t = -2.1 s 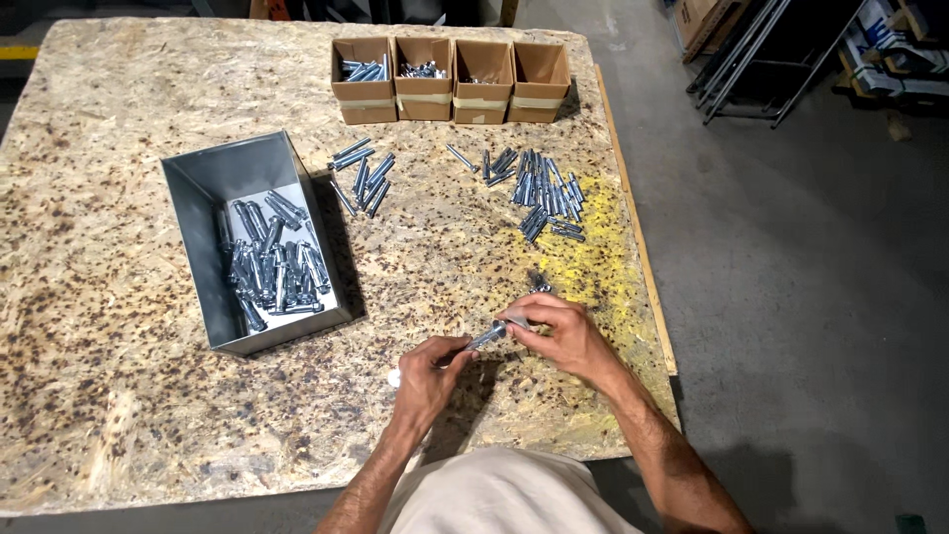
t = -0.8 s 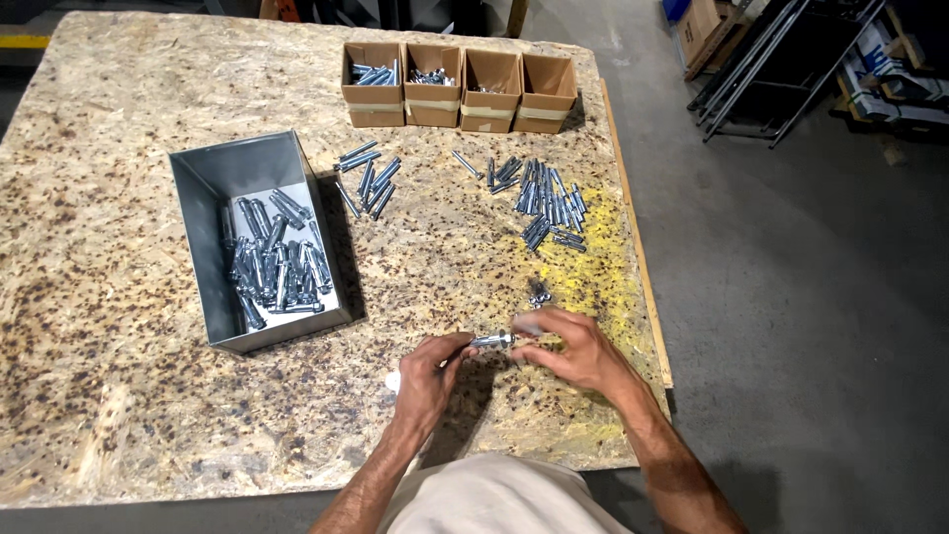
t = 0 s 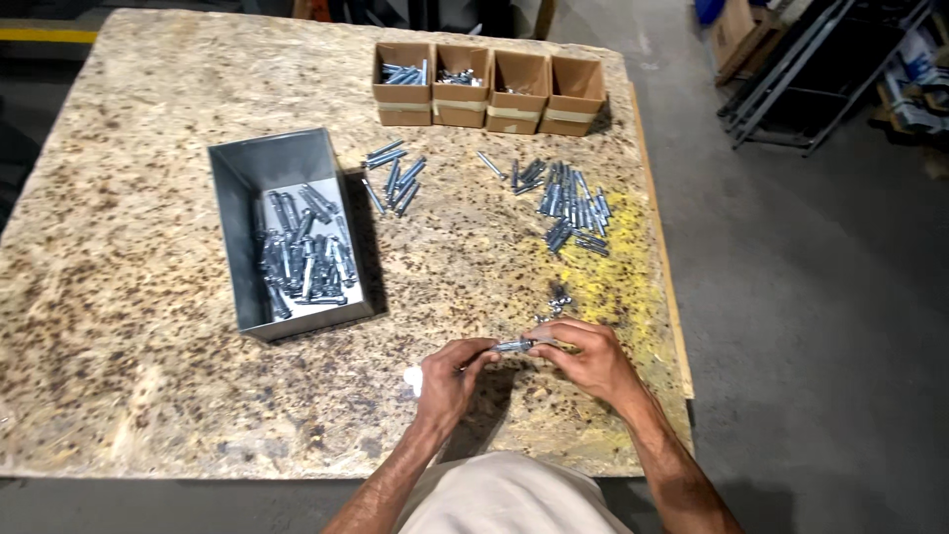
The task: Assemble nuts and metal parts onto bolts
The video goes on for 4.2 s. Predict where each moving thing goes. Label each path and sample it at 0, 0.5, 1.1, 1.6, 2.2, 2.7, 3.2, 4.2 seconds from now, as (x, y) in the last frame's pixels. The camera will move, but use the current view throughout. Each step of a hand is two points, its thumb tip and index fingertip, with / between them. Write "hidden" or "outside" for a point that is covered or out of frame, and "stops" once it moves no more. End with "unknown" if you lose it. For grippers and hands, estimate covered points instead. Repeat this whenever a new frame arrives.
assembled sleeve anchor bolt with nut: (512, 346) (301, 234) (311, 257) (320, 276) stops
slotted metal sleeve: hidden hidden hidden hidden hidden hidden (550, 286) (552, 331)
left hand: (495, 354)/(495, 346) (294, 267)/(297, 254) (304, 279)/(306, 271) (489, 365)/(499, 361) (505, 349)/(515, 345) (507, 356)/(516, 353) (511, 370)/(522, 364) (432, 269)/(444, 254)
right hand: (529, 352)/(525, 339) (538, 343)/(538, 310) (577, 365)/(575, 343) (568, 294)/(568, 286) (565, 269)/(552, 246) (569, 270)/(549, 259) (542, 298)/(549, 280) (548, 340)/(551, 322)

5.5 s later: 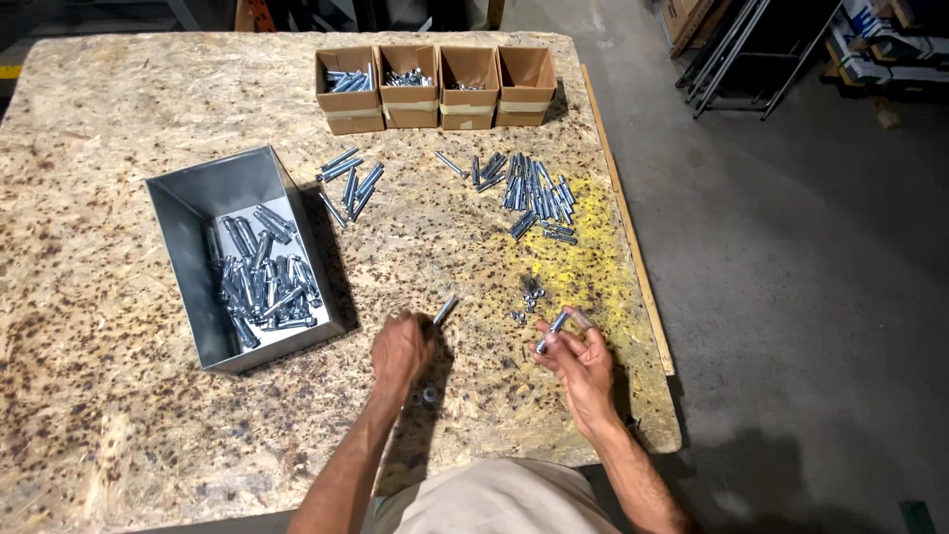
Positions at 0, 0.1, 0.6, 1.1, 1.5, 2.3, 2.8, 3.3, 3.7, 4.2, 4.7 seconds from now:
slotted metal sleeve: (552, 331) (550, 334) (549, 339) (514, 341) (509, 346) (496, 351) (494, 356) (497, 358) (495, 352) (496, 344) (503, 341)
left hand: (429, 343)/(419, 330) (427, 356)/(424, 342) (426, 358)/(425, 338) (469, 349)/(466, 363) (483, 357)/(470, 380) (476, 361)/(483, 341) (485, 367)/(490, 351) (489, 371)/(492, 356) (486, 362)/(493, 347) (486, 356)/(491, 343) (488, 351)/(488, 340)
right hand: (555, 337)/(567, 307) (546, 345)/(566, 311) (533, 362)/(567, 313) (510, 367)/(539, 306) (502, 377)/(526, 313) (513, 361)/(521, 330) (510, 363)/(519, 333) (514, 360)/(520, 331) (513, 358)/(518, 330) (511, 349)/(518, 324) (516, 348)/(520, 331)

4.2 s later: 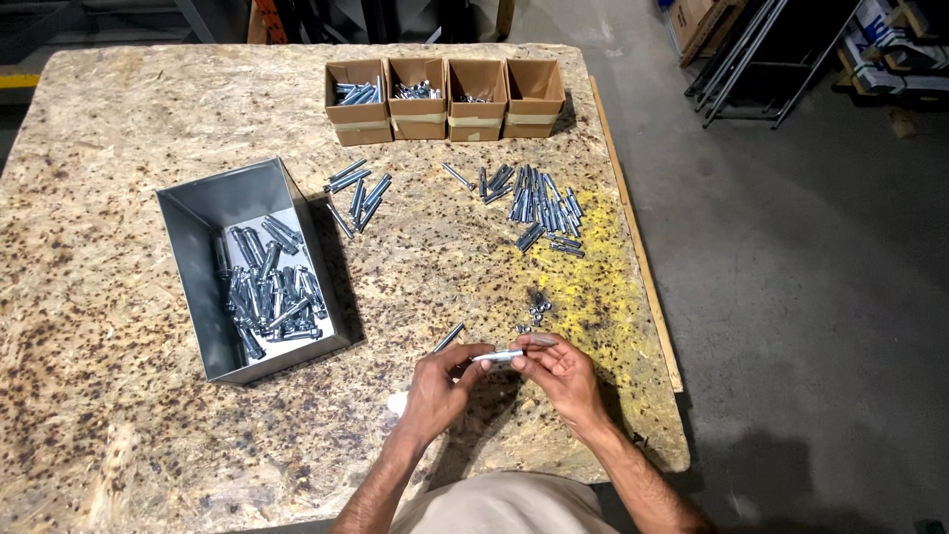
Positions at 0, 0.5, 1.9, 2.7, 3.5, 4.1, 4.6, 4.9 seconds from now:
slotted metal sleeve: (500, 356) (507, 353) (510, 374) (513, 378) (513, 373) (523, 362) (549, 339) (555, 330)
long threaded steel bolt: (448, 340) (448, 340) (448, 340) (448, 340) (448, 340) (449, 334) (459, 335) (489, 346)
left hand: (490, 368)/(495, 355) (492, 363)/(492, 351) (494, 371)/(494, 363) (494, 376)/(493, 365) (490, 371)/(496, 363) (457, 348)/(455, 347) (444, 345)/(446, 348) (471, 358)/(470, 359)
right hand: (515, 361)/(522, 336) (520, 360)/(525, 343) (509, 387)/(501, 366) (511, 388)/(504, 368) (520, 380)/(505, 367) (523, 376)/(522, 362) (545, 354)/(545, 339) (549, 344)/(551, 317)

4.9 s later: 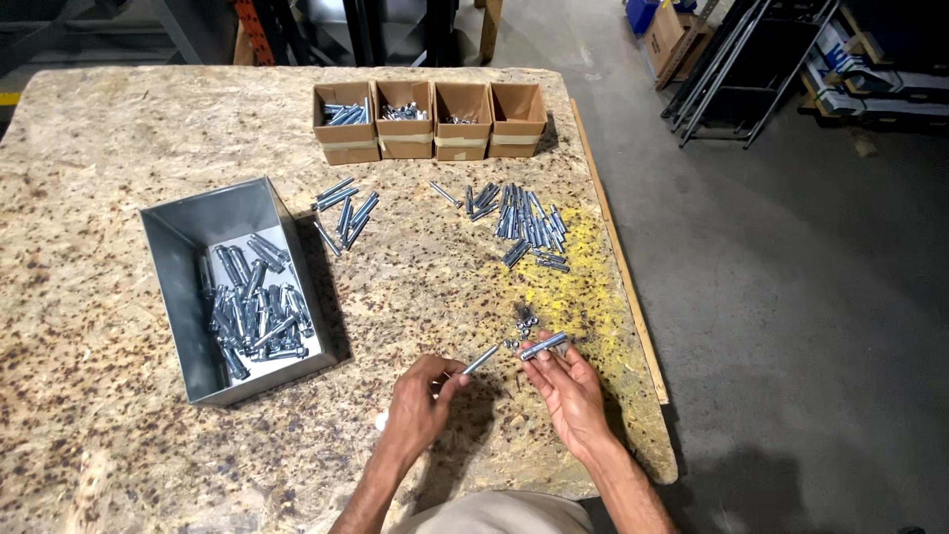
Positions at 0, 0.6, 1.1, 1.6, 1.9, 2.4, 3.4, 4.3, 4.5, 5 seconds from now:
slotted metal sleeve: (544, 346) (543, 345) (529, 356) (524, 362) (508, 369) (507, 368) (457, 363) (415, 364) (437, 361) (453, 353)
long threaded steel bolt: (479, 362) (492, 368) (486, 364) (479, 368) (484, 374) (494, 372) (449, 366) (409, 368) (431, 366) (447, 358)
small metal washer: hidden hidden hidden hidden hidden hidden hidden (444, 347) (457, 343) (473, 341)
left hand: (462, 375)/(460, 376) (475, 382)/(477, 377) (470, 378)/(469, 371) (463, 377)/(463, 369) (470, 384)/(475, 364) (474, 383)/(478, 366) (431, 380)/(437, 370) (388, 385)/(391, 375) (413, 381)/(415, 370) (429, 372)/(432, 362)
right hand: (539, 359)/(539, 332) (542, 357)/(546, 333) (531, 367)/(532, 338) (533, 368)/(529, 354) (515, 378)/(522, 352) (508, 384)/(519, 355) (501, 362)/(502, 349) (449, 365)/(447, 350) (462, 352)/(457, 340) (478, 358)/(480, 339)

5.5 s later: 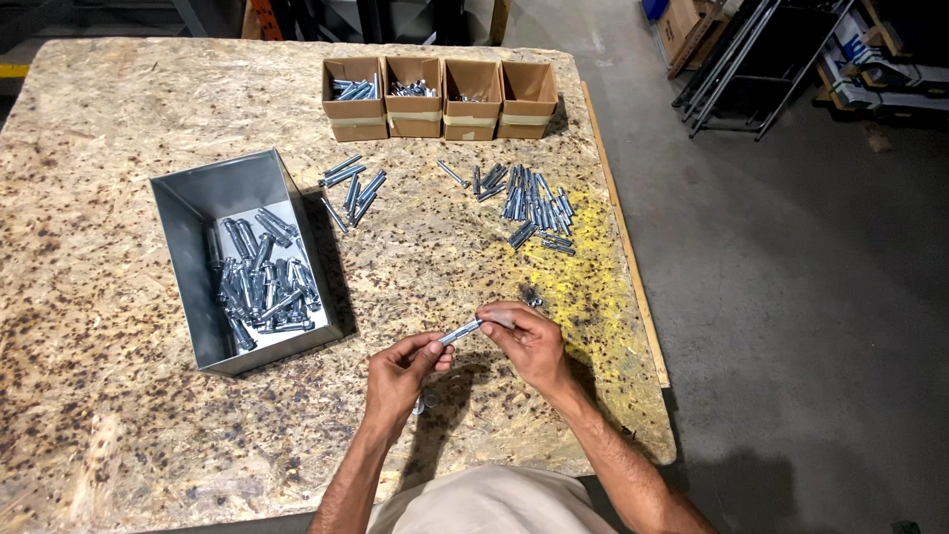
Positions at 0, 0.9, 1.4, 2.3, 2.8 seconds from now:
small hex nut: hidden (511, 313) (485, 313) (492, 321) (498, 331)
right hand: (485, 328)/(481, 317) (506, 330)/(509, 313) (490, 318)/(491, 306) (497, 327)/(491, 309) (500, 327)/(508, 341)

